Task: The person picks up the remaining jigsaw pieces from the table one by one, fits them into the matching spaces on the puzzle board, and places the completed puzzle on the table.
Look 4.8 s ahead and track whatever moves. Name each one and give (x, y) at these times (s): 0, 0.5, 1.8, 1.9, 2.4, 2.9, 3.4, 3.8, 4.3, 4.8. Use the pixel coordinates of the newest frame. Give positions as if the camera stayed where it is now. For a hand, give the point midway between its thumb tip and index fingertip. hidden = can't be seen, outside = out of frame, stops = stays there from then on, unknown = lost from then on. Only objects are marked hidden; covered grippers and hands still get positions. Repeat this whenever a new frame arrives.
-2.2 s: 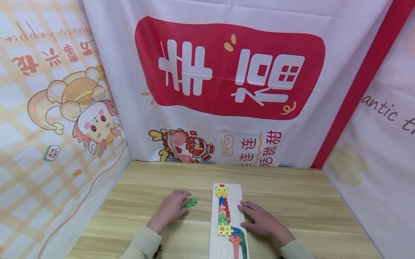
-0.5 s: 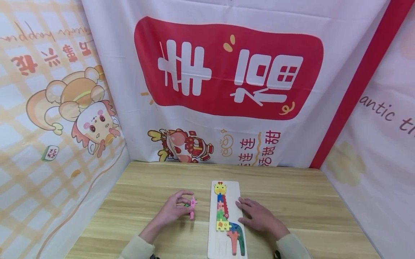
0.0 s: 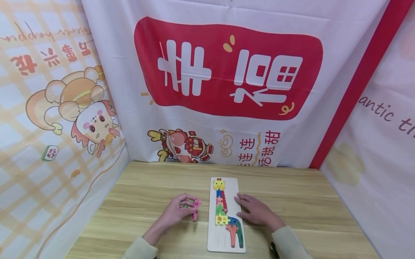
pink giraffe leg puzzle piece: (196, 209) (203, 214) (217, 228) (217, 228) (216, 229) stops
left hand: (194, 203) (201, 209) (215, 224) (215, 224) (215, 224) (214, 224) (214, 226) (215, 226) (214, 225) (194, 203)

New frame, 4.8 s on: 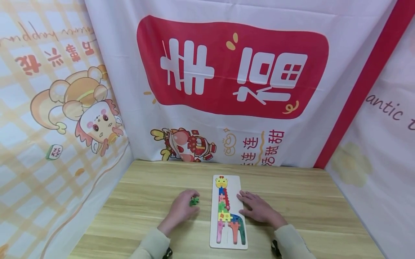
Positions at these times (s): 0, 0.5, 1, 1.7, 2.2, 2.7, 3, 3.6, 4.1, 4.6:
green giraffe leg puzzle piece: (193, 201) (192, 202) (193, 197) (196, 196) (198, 198) (203, 203) (208, 210) (222, 226) (224, 228) (225, 229)
left hand: (197, 202) (188, 202) (188, 197) (194, 193) (194, 195) (199, 200) (204, 209) (219, 224) (222, 225) (223, 225)

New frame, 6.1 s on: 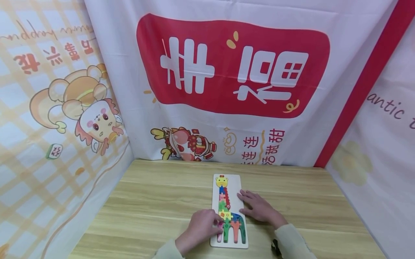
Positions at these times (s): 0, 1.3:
left hand: (221, 226) (212, 216)

